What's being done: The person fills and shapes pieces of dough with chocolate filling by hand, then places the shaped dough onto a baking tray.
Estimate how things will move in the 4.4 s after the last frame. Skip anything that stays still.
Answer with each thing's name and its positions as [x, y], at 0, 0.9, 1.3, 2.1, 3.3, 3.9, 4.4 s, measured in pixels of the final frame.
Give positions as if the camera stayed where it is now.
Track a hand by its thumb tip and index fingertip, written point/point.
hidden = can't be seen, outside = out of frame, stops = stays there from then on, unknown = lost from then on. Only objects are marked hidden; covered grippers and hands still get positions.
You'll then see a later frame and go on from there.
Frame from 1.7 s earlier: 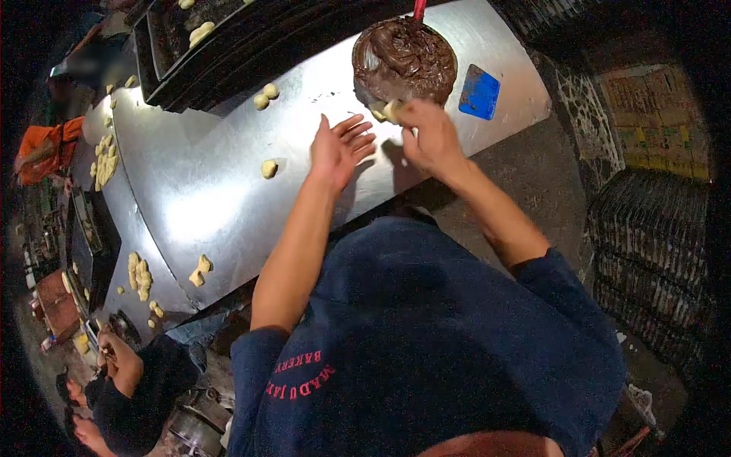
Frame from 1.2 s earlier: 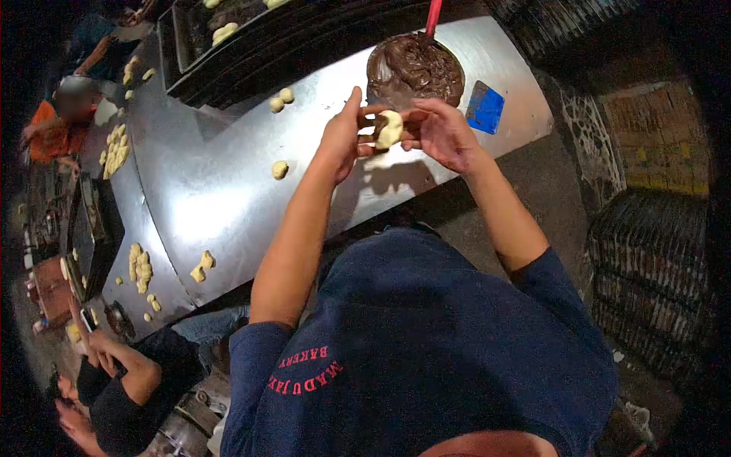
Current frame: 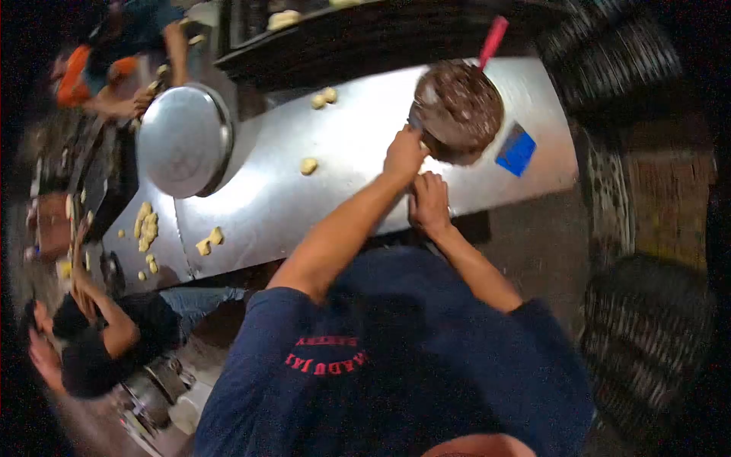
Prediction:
dough piece: hidden [302, 202] [298, 200] [284, 221] [443, 135] [360, 128] [347, 172]
left hand: [428, 147]/[417, 141] [302, 201]/[306, 185] [302, 209]/[302, 194] [288, 223]/[284, 213] [391, 112]/[415, 126] [359, 123]/[358, 113] [344, 163]/[345, 147]
right hand: [420, 195]/[419, 179] [411, 185]/[411, 178] [401, 199]/[401, 192] [425, 205]/[426, 201] [442, 144]/[442, 142] [375, 149]/[377, 128] [349, 161]/[338, 147]

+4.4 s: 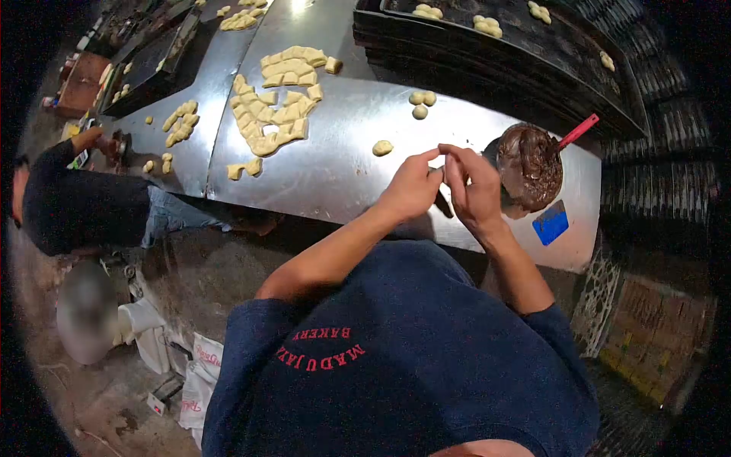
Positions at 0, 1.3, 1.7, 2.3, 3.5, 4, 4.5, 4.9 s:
cluster of dough balls: [423, 99] [423, 100] [438, 98] [495, 80] [545, 49] stops
dough piece: [383, 147] hidden hidden hidden hidden [531, 192] [485, 180] [467, 142]
left hand: [438, 164]/[441, 152] [418, 116]/[410, 92] [414, 114]/[409, 101] [363, 155]/[365, 146] [526, 135]/[524, 155] [477, 154]/[490, 180] [489, 148]/[492, 172] [456, 134]/[462, 128]
right hand: [455, 166]/[453, 151] [430, 106]/[440, 101] [419, 99]/[426, 93] [487, 80]/[490, 67] [540, 138]/[543, 147] [520, 209]/[522, 197] [511, 181]/[505, 182] [476, 159]/[488, 148]

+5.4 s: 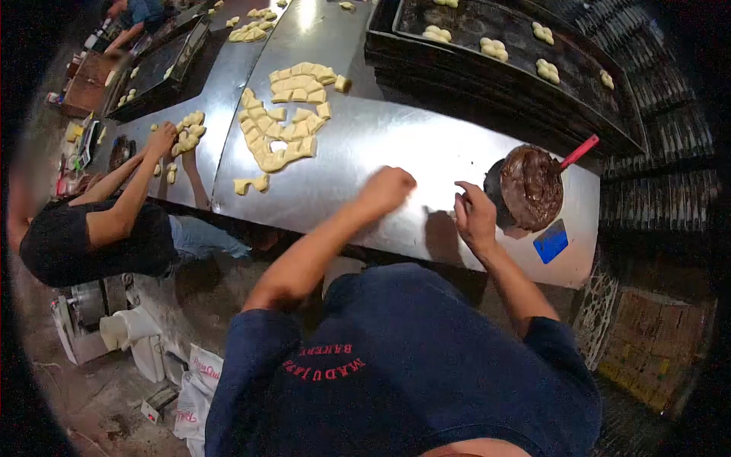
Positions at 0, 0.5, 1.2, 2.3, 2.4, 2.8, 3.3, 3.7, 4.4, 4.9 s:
dough piece: hidden [343, 123] [359, 189] [478, 212] [514, 194] [486, 198] [452, 148] [447, 178] [442, 173] [439, 170]
left hand: [409, 179]/[414, 175] [346, 124]/[348, 118] [360, 196]/[359, 183] [474, 163]/[487, 191] [473, 169]/[488, 192] [486, 160]/[493, 179] [448, 147]/[453, 138] [442, 171]/[445, 160] [363, 167]/[369, 163] [366, 195]/[367, 182]
right hand: [455, 201]/[456, 185] [431, 197]/[430, 187] [442, 198]/[446, 195] [505, 202]/[497, 201] [516, 205]/[512, 200] [507, 196]/[499, 197] [465, 164]/[477, 152] [459, 165]/[459, 149] [423, 197]/[424, 185] [437, 181]/[438, 173]

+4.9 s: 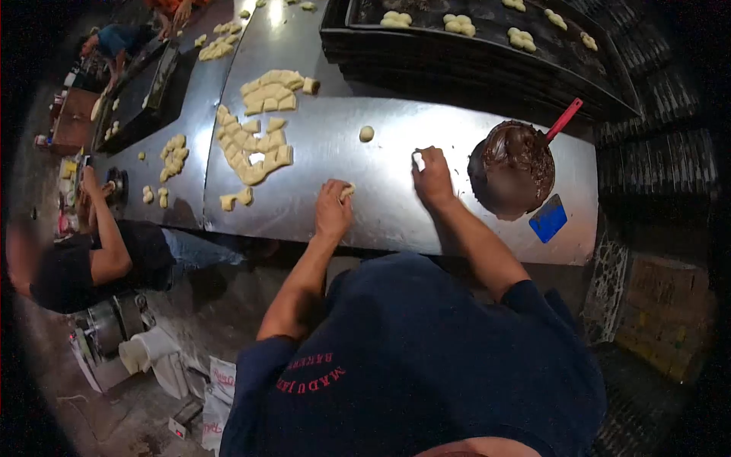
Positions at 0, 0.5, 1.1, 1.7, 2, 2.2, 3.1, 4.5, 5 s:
dough piece: [418, 159] [362, 115] stops
dough piece: [346, 192] [325, 186] [405, 174] [487, 166] [463, 176] [454, 153] hidden [381, 144] [366, 134]
dough piece: hidden hidden hidden hidden hidden hidden hidden [331, 183] [349, 166]
left hand: [345, 196]/[345, 183] [331, 196]/[329, 181] [439, 118]/[459, 131] [455, 145]/[473, 162] [452, 133]/[470, 160] [439, 134]/[449, 145] [335, 147]/[337, 139] [337, 189]/[341, 171] [357, 173]/[354, 165]
right hand: [416, 171]/[416, 163] [359, 119]/[362, 112] [480, 112]/[478, 143] [486, 177]/[489, 176] [485, 166]/[474, 168] [468, 151]/[472, 151] [439, 181]/[439, 164] [376, 145]/[384, 135] [359, 138]/[365, 139]

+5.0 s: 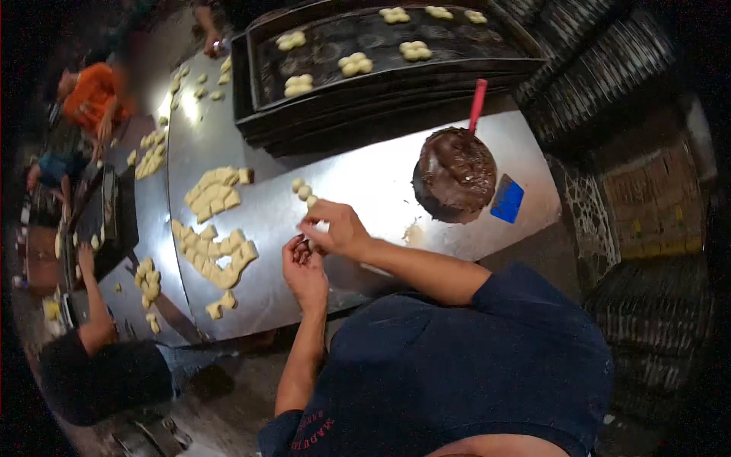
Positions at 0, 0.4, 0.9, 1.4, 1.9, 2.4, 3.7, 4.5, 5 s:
dough piece: [308, 243] [370, 228] [439, 211] [379, 187] [343, 194] hidden hidden [304, 174] [304, 174]
dough piece: hidden hidden hidden hidden hidden hidden [307, 258] [315, 242] [418, 223]
left hand: [318, 247]/[313, 240] [382, 173]/[401, 202] [402, 179]/[416, 190] [372, 185]/[380, 181] [333, 207]/[332, 190] [240, 243]/[239, 241] [310, 267]/[306, 253] [324, 235]/[322, 228] [389, 186]/[412, 201]
right hand: [307, 215]/[312, 214] [408, 198]/[407, 218] [447, 216]/[446, 211] [399, 198]/[400, 188] [363, 223]/[356, 212] [347, 236]/[344, 233] [369, 219]/[371, 218] [315, 203]/[323, 205] [432, 218]/[425, 216]

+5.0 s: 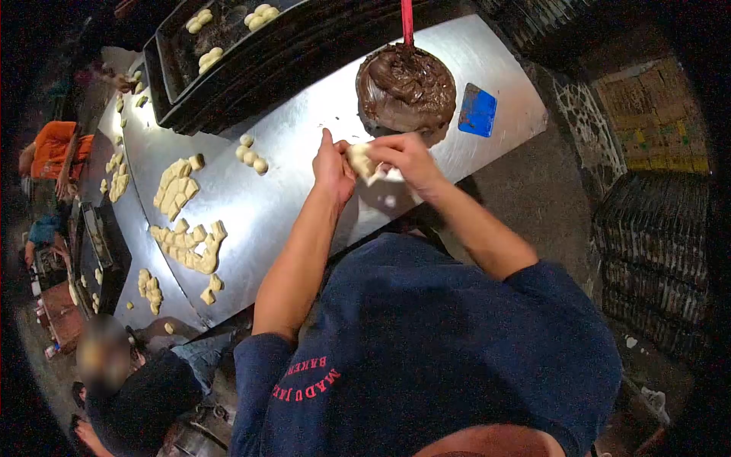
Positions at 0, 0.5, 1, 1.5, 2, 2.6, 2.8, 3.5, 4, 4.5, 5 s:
dough piece: [362, 160] [363, 139] [269, 143] [265, 153] hidden hidden hidden hidden [252, 143] stops
dough piece: hidden hidden hidden hidden hidden [258, 187] [258, 217] [255, 230] [253, 232] [304, 177] [378, 111]
left hand: [323, 127]/[355, 136] [324, 108]/[351, 116] [257, 147]/[258, 138] [242, 161]/[260, 148] [228, 188]/[227, 181] [256, 188]/[242, 175] [264, 217]/[253, 206] [261, 230]/[252, 225] [265, 234]/[254, 224] [244, 120]/[285, 150] [333, 126]/[365, 125]
right hand: [369, 152]/[363, 152] [374, 123]/[366, 131] [280, 162]/[279, 136] [261, 164]/[259, 152] [343, 169]/[329, 156] [314, 186]/[305, 175] [332, 168]/[327, 162] [332, 170]/[334, 166] [249, 151]/[248, 139] [269, 129]/[308, 142] [383, 126]/[379, 120]

